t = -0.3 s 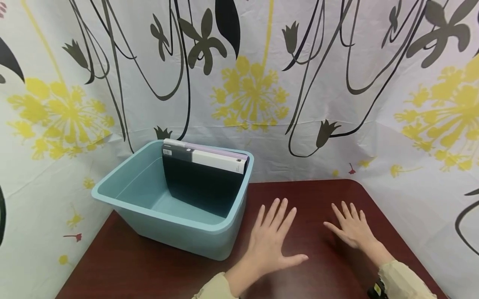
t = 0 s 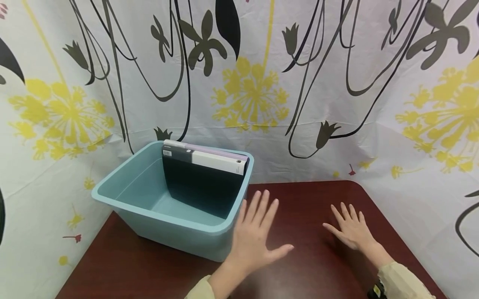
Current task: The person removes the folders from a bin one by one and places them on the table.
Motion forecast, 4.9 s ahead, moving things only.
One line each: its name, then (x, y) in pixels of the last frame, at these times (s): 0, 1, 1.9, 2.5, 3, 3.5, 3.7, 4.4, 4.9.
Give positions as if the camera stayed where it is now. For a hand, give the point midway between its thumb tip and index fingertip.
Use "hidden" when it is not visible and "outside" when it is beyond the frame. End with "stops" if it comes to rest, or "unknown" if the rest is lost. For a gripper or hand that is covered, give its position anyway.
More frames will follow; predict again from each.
left hand: (290, 223) (186, 208) (159, 209) stops
right hand: (333, 216) (334, 215) (328, 212) (316, 202) (308, 195) (299, 187) (295, 183) (273, 171) (259, 166)

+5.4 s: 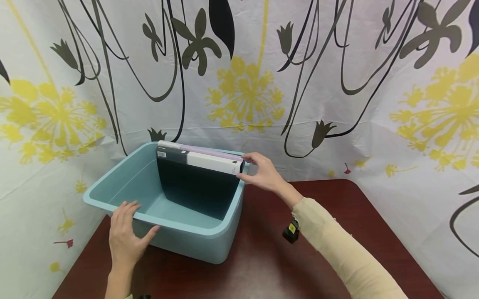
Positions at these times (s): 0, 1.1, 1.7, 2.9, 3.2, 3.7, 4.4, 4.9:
black folder: (198, 180) (197, 180) (197, 180) (195, 181) (195, 181) (197, 176) (193, 156) (199, 136)
right hand: (244, 167) (239, 166) (238, 166) (224, 168) (225, 166) (228, 161) (237, 149) (253, 140)

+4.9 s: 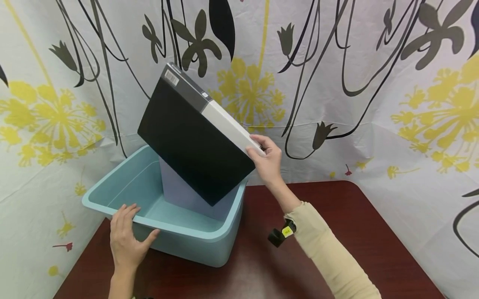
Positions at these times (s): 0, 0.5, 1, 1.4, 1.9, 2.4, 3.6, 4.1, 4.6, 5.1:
black folder: (199, 138) (210, 124) (230, 112) (248, 102) (280, 99) (301, 104) (309, 143) (304, 158) (298, 169) (295, 183)
right hand: (253, 142) (270, 137) (294, 134) (315, 134) (347, 139) (369, 146) (369, 171) (358, 180) (351, 189) (348, 200)

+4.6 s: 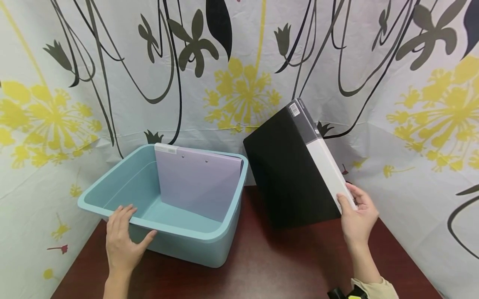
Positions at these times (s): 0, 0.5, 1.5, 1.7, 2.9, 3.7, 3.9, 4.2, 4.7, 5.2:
black folder: (296, 169) (293, 183) (283, 201) (281, 204) (276, 216) (276, 220) (276, 220) (276, 221) (279, 222) (280, 223)
right hand: (347, 188) (344, 199) (332, 213) (329, 216) (320, 225) (318, 233) (319, 234) (318, 234) (322, 238) (323, 241)

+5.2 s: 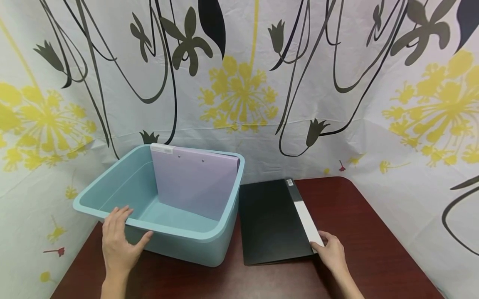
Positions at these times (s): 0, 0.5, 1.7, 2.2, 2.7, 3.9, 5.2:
right hand: (320, 238) (322, 238) (326, 200) (318, 183) (303, 166) (271, 147) (234, 153)

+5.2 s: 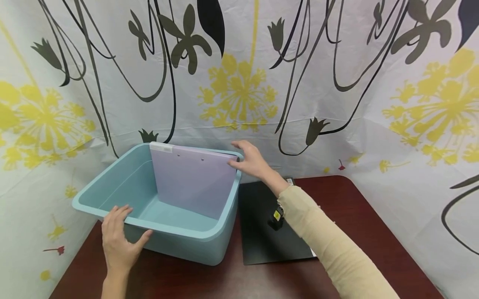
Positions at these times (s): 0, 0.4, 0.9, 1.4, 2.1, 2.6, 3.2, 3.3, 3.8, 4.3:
light purple folder: (192, 179) (192, 179) (192, 179) (192, 179) (192, 178) (189, 171) (186, 139) (189, 133) (200, 108) (214, 92)
right hand: (234, 152) (225, 156) (223, 157) (222, 160) (220, 160) (220, 155) (236, 141) (239, 139) (263, 130) (286, 128)

